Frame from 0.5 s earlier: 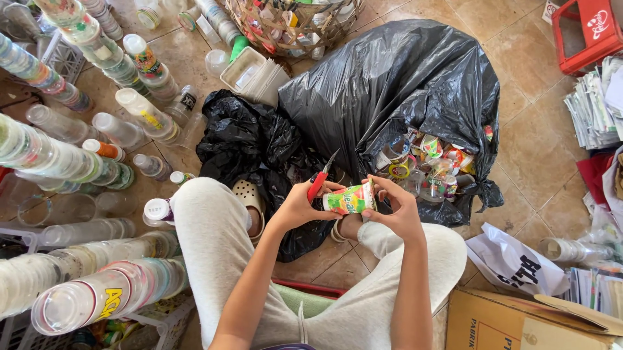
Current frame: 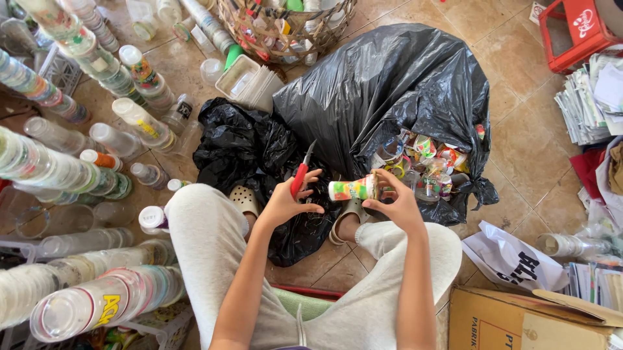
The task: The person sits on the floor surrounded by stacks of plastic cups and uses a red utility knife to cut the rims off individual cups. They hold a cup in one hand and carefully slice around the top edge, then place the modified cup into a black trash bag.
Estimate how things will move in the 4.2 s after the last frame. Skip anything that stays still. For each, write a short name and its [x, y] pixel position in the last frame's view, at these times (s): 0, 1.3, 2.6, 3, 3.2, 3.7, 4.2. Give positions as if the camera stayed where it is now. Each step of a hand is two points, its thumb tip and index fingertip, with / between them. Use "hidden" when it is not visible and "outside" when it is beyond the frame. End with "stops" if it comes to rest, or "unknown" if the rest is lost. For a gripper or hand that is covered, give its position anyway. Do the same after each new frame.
red utility knife: [301, 175] [333, 195] [321, 176] [288, 162] [287, 157] [356, 156] [354, 157]
green and orange printed plastic cup: [353, 190] [458, 147] [450, 155] stops
green and orange printed plastic cup: [423, 147] [423, 147] [371, 169] [312, 160] [304, 156] [309, 159] [316, 163]
left hand: [323, 212]/[301, 195] [347, 215]/[346, 192] [357, 193]/[328, 187] [326, 176]/[303, 158] [318, 174]/[292, 159] [317, 178]/[299, 147] [332, 188]/[316, 148]
right hand: [363, 205]/[375, 172] [438, 157]/[468, 154] [381, 182]/[382, 156] [325, 183]/[331, 163] [303, 174]/[313, 154] [354, 157]/[350, 150] [329, 164]/[347, 159]

